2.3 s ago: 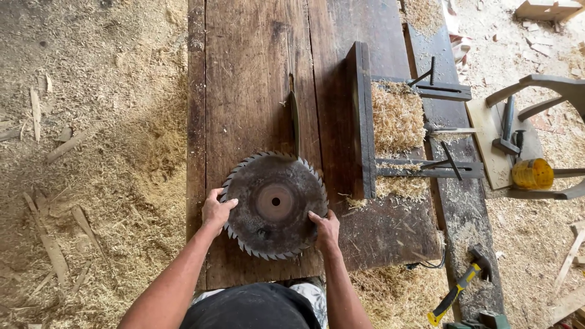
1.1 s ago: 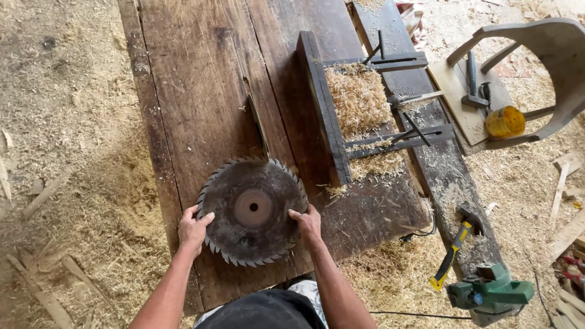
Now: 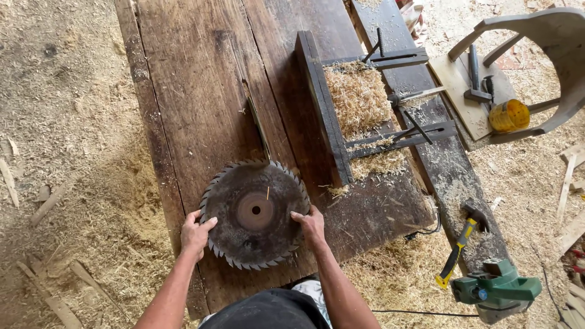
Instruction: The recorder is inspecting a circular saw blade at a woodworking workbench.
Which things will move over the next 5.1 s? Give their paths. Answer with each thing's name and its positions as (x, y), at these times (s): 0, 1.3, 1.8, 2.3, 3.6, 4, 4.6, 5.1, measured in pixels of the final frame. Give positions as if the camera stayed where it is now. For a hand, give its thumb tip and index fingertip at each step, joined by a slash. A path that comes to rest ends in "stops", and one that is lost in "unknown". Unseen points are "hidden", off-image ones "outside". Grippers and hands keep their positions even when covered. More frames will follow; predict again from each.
left hand: (216, 220)/(201, 211) (218, 222)/(205, 213) (219, 222)/(206, 213) (221, 222)/(206, 213) (224, 216)/(210, 205) (227, 215)/(215, 205) stops

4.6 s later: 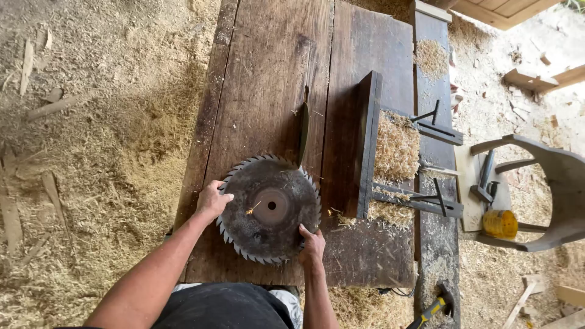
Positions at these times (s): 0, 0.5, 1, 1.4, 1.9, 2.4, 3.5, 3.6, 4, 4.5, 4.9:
left hand: (232, 195)/(223, 183) (231, 199)/(221, 186) (232, 198)/(224, 186) (229, 195)/(221, 182) (229, 197)/(221, 184) (229, 198)/(222, 186) (238, 202)/(225, 190) (239, 202)/(227, 188) (237, 195)/(230, 183) (235, 187)/(230, 179) (237, 184)/(230, 177)
right hand: (302, 224)/(306, 221) (300, 227)/(305, 223) (301, 226)/(310, 224) (298, 226)/(302, 222) (298, 227)/(302, 224) (299, 227)/(304, 224) (309, 234)/(311, 231) (306, 233)/(312, 230) (306, 227)/(315, 226) (304, 225)/(314, 223) (304, 222)/(311, 221)

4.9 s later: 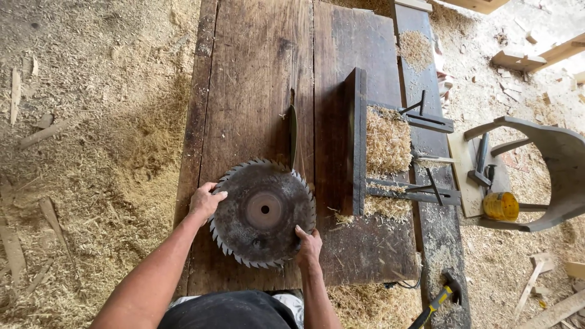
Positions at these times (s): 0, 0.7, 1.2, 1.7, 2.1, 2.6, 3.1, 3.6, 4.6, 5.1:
dark rusty circular saw blade: (265, 209) (251, 221) (256, 215) (263, 214) (259, 219) (260, 216) (261, 215) (261, 216) (263, 222) (266, 217)
left hand: (226, 194)/(219, 187) (215, 202)/(208, 193) unknown
right hand: (297, 225)/(305, 225) (287, 238)/(298, 232) (287, 237)/(295, 234) (297, 229)/(307, 226) (292, 237)/(298, 233) (293, 232)/(298, 231) (294, 232)/(300, 231) (295, 231)/(301, 229) (298, 238)/(302, 235) (299, 231)/(302, 230)

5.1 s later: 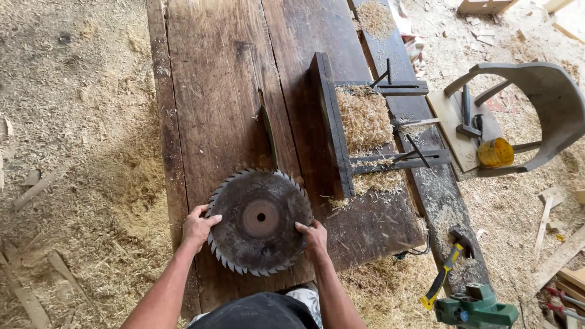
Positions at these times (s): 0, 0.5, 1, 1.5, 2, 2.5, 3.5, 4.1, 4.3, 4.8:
left hand: (221, 218)/(211, 206) (219, 214)/(209, 203) (219, 215)/(210, 204) (218, 216)/(209, 205) (217, 217)/(207, 207) (219, 219)/(209, 209) (221, 220)/(208, 209) (223, 220)/(215, 221) (224, 219)/(206, 208) (224, 219)/(209, 206)

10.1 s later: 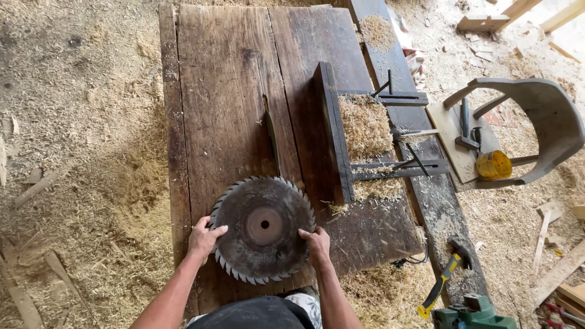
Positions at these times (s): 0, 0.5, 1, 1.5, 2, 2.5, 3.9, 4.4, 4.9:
left hand: (227, 228)/(210, 216) (223, 222)/(211, 210) (222, 220)/(213, 209) (221, 219)/(208, 206) (222, 218)/(208, 206) (220, 220)/(209, 208) (222, 222)/(210, 210) (220, 223)/(210, 233) (221, 224)/(213, 210)

